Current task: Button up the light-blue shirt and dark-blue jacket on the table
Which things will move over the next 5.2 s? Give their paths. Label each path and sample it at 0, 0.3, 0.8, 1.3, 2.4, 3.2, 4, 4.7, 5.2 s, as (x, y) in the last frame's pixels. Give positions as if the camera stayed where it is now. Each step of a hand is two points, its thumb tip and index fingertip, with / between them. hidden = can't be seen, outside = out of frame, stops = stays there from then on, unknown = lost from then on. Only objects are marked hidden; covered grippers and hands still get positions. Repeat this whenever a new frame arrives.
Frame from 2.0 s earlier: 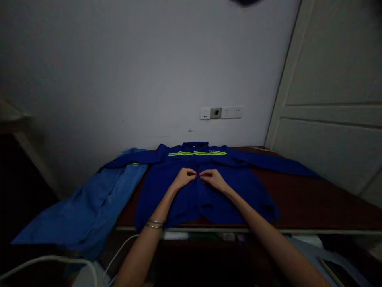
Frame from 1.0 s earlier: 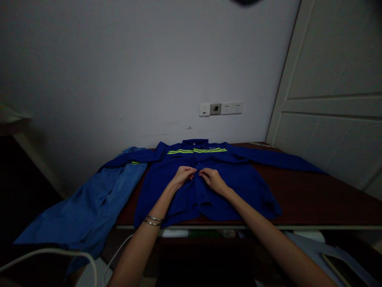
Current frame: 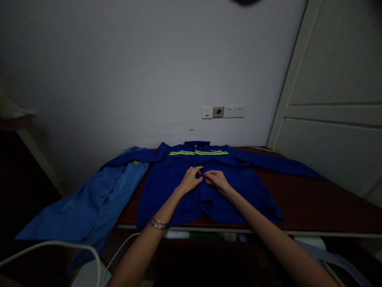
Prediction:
left hand: (202, 178)/(204, 168) (201, 178)/(204, 169) (201, 178)/(202, 174) (201, 174)/(202, 174) (201, 173)/(201, 175) (200, 175)/(201, 175) (199, 174)/(202, 178) (204, 179)/(201, 184) (204, 175)/(203, 179)
right hand: (203, 175)/(204, 176) (201, 176)/(203, 177) (203, 173)/(205, 175) (203, 173)/(203, 176) (202, 177)/(202, 176) (204, 174)/(204, 174) (206, 172)/(206, 173) (207, 160)/(207, 160) (207, 183)/(202, 181)

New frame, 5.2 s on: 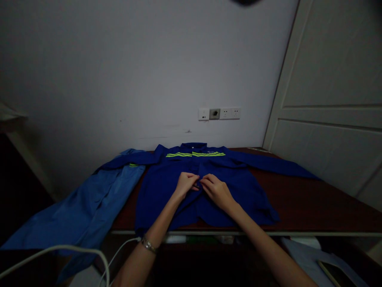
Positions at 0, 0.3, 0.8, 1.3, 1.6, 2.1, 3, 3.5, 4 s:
dark-blue jacket with reflective stripes: (201, 186) (200, 186) (201, 186) (200, 187) (200, 187) (200, 187) (197, 178) stops
left hand: (201, 177)/(200, 181) (199, 178)/(200, 182) (203, 177)/(198, 182) (202, 179)/(203, 178) (200, 180)/(203, 175) (200, 181)/(202, 176) (174, 146)/(175, 148) (179, 149)/(178, 151) (180, 147)/(179, 145)
right hand: (204, 185)/(199, 183) (204, 186)/(200, 183) (206, 185)/(200, 183) (204, 179)/(202, 180) (204, 177)/(203, 178) (205, 178)/(206, 179) (206, 157)/(207, 159) (205, 149)/(205, 149) (204, 144)/(201, 142)

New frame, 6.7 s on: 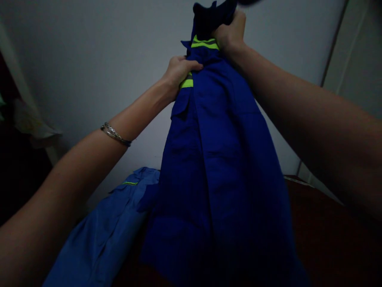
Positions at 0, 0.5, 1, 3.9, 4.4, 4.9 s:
dark-blue jacket with reflective stripes: (218, 159) (132, 137) (134, 236) stops
left hand: (202, 68)/(201, 62) (140, 30)/(130, 23) unknown

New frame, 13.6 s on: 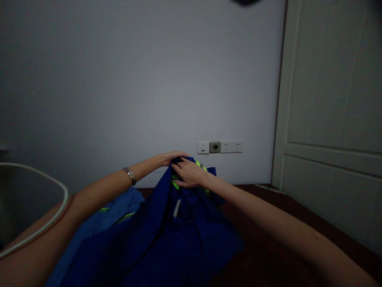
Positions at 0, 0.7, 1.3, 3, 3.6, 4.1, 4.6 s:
dark-blue jacket with reflective stripes: (170, 227) (173, 208) (186, 191) (207, 164) (210, 160) (212, 158) (212, 154)
left hand: (189, 158)/(190, 160) (176, 134)/(183, 125) (187, 117)/(189, 113) (168, 87)/(157, 84) unknown
right hand: (175, 182)/(174, 169) (223, 149)/(220, 154) (209, 128)/(209, 125) unknown

